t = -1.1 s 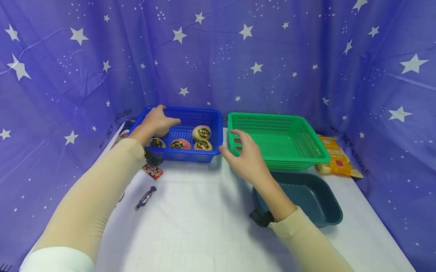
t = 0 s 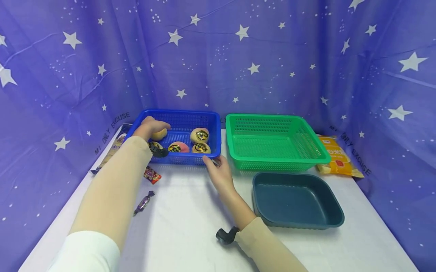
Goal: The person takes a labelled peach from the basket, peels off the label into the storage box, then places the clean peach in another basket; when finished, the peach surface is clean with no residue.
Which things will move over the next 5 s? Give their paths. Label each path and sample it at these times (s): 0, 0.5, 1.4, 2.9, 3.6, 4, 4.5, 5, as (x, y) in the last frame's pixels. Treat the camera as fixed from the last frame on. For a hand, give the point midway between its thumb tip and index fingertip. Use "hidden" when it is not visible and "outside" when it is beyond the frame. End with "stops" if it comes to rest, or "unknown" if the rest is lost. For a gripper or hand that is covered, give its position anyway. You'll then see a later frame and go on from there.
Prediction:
yellow-pink peach: (159, 133) (161, 133) (163, 124) (198, 190) (202, 203) stops
black and gold label: hidden hidden hidden (199, 184) (204, 197) stops
left hand: (169, 123) (172, 125) (171, 119) (213, 189) (215, 202) stops
right hand: (220, 155) (221, 152) (221, 152) (219, 153) (220, 155) (218, 170) (213, 193) (217, 193)

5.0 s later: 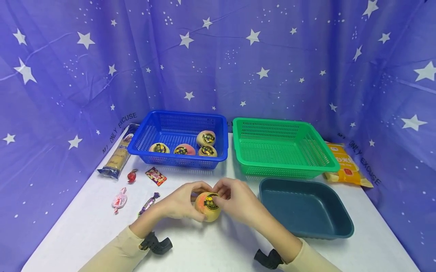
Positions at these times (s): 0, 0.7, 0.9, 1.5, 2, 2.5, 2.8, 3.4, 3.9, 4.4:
yellow-pink peach: (208, 207) (208, 207) (207, 207) (208, 207) (208, 207) (210, 209) (219, 208) (242, 180) (252, 152) (259, 143)
black and gold label: (212, 202) (256, 187) (264, 188) (274, 199) (273, 203) stops
left hand: (220, 206) (221, 207) (221, 208) (222, 208) (221, 208) (224, 208) (233, 207) (255, 180) (265, 150) (271, 141)
right hand: (224, 197) (265, 184) (273, 184) (285, 195) (289, 196) (307, 173) (332, 156) (339, 158) stops

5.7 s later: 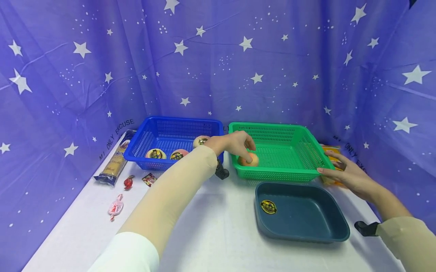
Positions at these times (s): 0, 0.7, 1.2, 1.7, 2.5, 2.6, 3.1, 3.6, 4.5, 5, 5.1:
yellow-pink peach: (155, 155) (155, 155) (155, 155) (155, 155) (155, 155) (155, 155) (157, 154) (158, 154) (181, 141) (201, 181) (201, 187)
black and gold label: (155, 154) (155, 154) (155, 154) (155, 154) (155, 154) (155, 154) (157, 154) (159, 153) (181, 141) (199, 182) (200, 189)
left hand: (264, 155) (258, 147) (229, 140) (201, 143) (176, 153) (175, 154) (171, 155) (173, 153) (193, 139) (212, 178) (213, 185)
right hand: (334, 161) (324, 159) (290, 160) (257, 157) (228, 158) stops

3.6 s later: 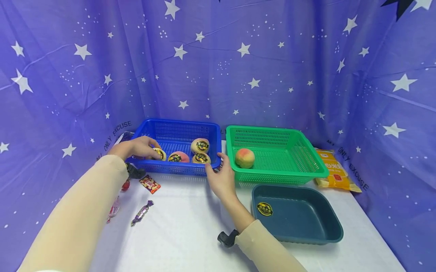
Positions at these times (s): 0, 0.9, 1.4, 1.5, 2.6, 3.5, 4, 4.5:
yellow-pink peach: (157, 155) (181, 142) (200, 181) (200, 187) (204, 214) stops
black and gold label: (157, 154) (180, 142) (198, 182) (199, 189) (204, 214) (207, 213) (208, 213) (218, 212)
left hand: (171, 154) (191, 140) (210, 179) (211, 186) (217, 212) (217, 214) stops
right hand: (222, 158) (222, 158) (222, 158) (222, 158) (222, 158) (214, 206) (215, 212) (222, 217)

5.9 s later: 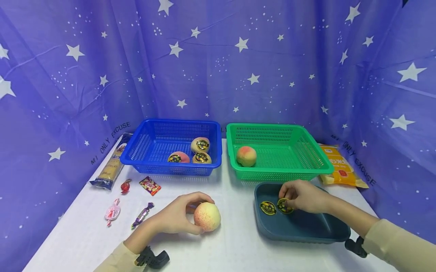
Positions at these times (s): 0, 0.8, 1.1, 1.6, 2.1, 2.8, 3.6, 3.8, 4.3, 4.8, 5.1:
yellow-pink peach: (207, 217) (208, 218) (215, 210) (234, 176) (244, 155) (245, 151) (250, 152) stops
left hand: (219, 217) (220, 218) (226, 211) (246, 176) (256, 155) (258, 149) (261, 155) (261, 154) (252, 144) (216, 141) (200, 146)
right hand: (291, 203) (297, 188) (316, 163) (329, 157) (329, 159) (329, 159) (330, 159) (330, 159) (316, 157) (283, 164) (270, 172)

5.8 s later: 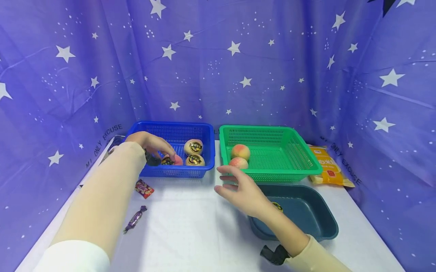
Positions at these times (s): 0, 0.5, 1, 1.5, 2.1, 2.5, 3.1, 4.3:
pink peach: (172, 160) (174, 160) (174, 160) (173, 160) (175, 149) (186, 171) (190, 221) (196, 223)
black and gold label: (168, 161) (169, 161) (169, 161) (168, 161) (170, 151) (177, 177) (182, 220) (193, 217)
left hand: (185, 159) (188, 161) (188, 159) (187, 157) (188, 143) (200, 166) (203, 219) (215, 220)
right hand: (226, 178) (219, 163) (215, 159) (215, 158) (214, 158) (214, 158) (214, 158) (214, 174)

